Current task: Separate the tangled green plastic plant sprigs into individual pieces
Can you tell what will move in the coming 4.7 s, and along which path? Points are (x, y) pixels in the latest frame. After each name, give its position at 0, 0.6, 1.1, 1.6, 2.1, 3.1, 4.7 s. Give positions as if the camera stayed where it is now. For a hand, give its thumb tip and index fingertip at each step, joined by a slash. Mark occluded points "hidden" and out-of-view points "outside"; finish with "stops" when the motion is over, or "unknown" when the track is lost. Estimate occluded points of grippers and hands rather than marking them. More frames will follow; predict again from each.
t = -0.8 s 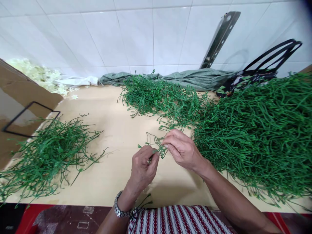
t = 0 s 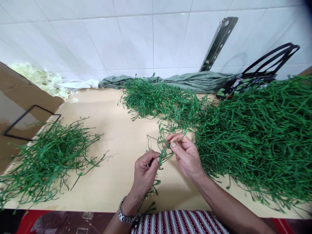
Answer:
tangled bunch of green plastic sprigs: (160, 159) (160, 159) (160, 157) (160, 168) (159, 166) (158, 169) (146, 172)
left hand: (160, 158)/(163, 161) (163, 160)/(161, 164) (163, 160)/(162, 165) (165, 166)/(163, 166) (162, 157)/(161, 158) (166, 158)/(164, 162) (154, 160)/(140, 169)
right hand: (171, 144)/(172, 144) (170, 143)/(170, 147) (167, 145)/(173, 128) (172, 154)/(160, 141) (173, 165)/(157, 150) (168, 155)/(166, 159) (224, 160)/(237, 174)

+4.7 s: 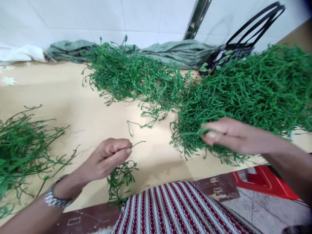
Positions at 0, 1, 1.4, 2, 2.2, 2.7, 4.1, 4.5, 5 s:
tangled bunch of green plastic sprigs: (122, 170) (147, 162) (148, 166) (147, 174) (144, 171) (147, 165) (143, 163) (129, 167) (137, 164)
left hand: (132, 154)/(115, 168) (160, 146)/(160, 155) (161, 149)/(160, 158) (158, 163)/(156, 172) (157, 159)/(156, 162) (160, 154)/(160, 162) (157, 141)/(158, 146) (146, 138)/(147, 141) (153, 139)/(152, 145)
right hand: (205, 142)/(215, 153) (166, 150)/(172, 158) (163, 151)/(169, 161) (171, 163)/(184, 165) (170, 160)/(179, 164) (163, 159)/(160, 164) (162, 143)/(161, 146) (189, 122)/(188, 130) (157, 140)/(156, 145)

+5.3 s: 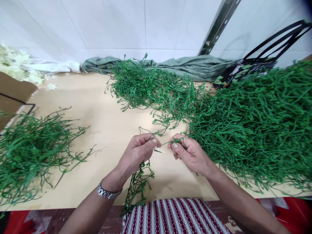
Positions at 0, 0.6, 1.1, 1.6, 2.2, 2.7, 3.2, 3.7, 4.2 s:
tangled bunch of green plastic sprigs: (144, 168) (145, 169) (147, 169) (150, 172) (145, 171) (144, 174) (143, 175) (143, 177) (141, 180)
short green plastic stem fragment: (157, 151) (167, 187) stops
left hand: (159, 140)/(160, 147) (157, 142)/(158, 147) (164, 143)/(164, 147) (168, 149)/(168, 150) (162, 150)/(158, 153) (161, 154)/(157, 158) (158, 159)/(159, 160) (162, 155)/(158, 156) (154, 153)/(158, 157)
right hand: (172, 144)/(170, 149) (179, 131)/(165, 132) (176, 134)/(165, 134) (165, 144)/(158, 137) (165, 146)/(160, 142) (165, 147)/(162, 149) (166, 149)/(166, 151) stops

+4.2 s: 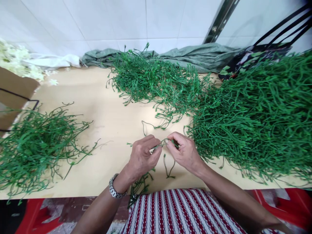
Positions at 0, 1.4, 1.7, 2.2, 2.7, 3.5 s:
tangled bunch of green plastic sprigs: (145, 171) (142, 175) (147, 167) (144, 167) (145, 171) (118, 176)
left hand: (158, 145)/(162, 149) (157, 157)/(154, 162) (162, 144)/(160, 148) (158, 143)/(154, 144) (161, 150)/(161, 152) (131, 156)/(137, 161)
right hand: (168, 142)/(168, 145) (194, 142)/(194, 147) (167, 148)/(161, 144) (165, 155)/(160, 144) (164, 152)/(162, 155) (187, 168)/(177, 162)

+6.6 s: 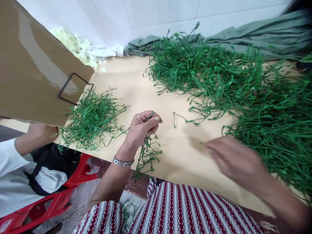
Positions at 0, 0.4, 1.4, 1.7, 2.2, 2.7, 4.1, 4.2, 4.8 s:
tangled bunch of green plastic sprigs: (148, 148) (145, 150) (148, 148) (153, 149) (165, 151) (171, 158) (178, 157) stops
left hand: (162, 118)/(160, 122) (157, 120)/(157, 125) (155, 116)/(155, 121) (166, 114)/(165, 119) (197, 121)/(197, 112) (175, 140)/(175, 139) (185, 146)/(180, 145) (184, 144)/(180, 145) (182, 144)/(179, 145)
right hand: (203, 152)/(197, 148) (168, 130)/(166, 135) (230, 152)/(226, 156) (195, 150)/(192, 150) (183, 153)/(177, 151) (196, 147)/(191, 145) (184, 149)/(178, 140) (185, 146)/(180, 142) (187, 150)/(189, 150)

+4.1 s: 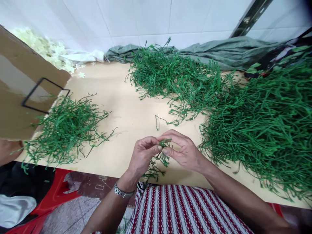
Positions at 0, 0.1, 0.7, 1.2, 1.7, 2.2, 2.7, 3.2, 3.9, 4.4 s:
tangled bunch of green plastic sprigs: (158, 159) (158, 158) (159, 158) (160, 156) (159, 158) (160, 161) (161, 160) (160, 159) (158, 164) (161, 173)
left hand: (164, 148)/(160, 147) (163, 146)/(160, 147) (162, 147)/(159, 148) (159, 143)/(156, 144) (160, 144)/(157, 146) (163, 146)/(159, 148) (167, 149)/(162, 149) (163, 148)/(159, 150) (162, 154)/(160, 157) (163, 167)/(161, 167)
right hand: (163, 150)/(157, 143) (164, 148)/(159, 145) (165, 151)/(167, 151) (165, 149)/(166, 146) (166, 151)/(162, 149) (164, 147)/(163, 149) (166, 148)/(162, 143) (165, 149)/(160, 147) (171, 154)/(165, 156) (172, 159)/(172, 169)

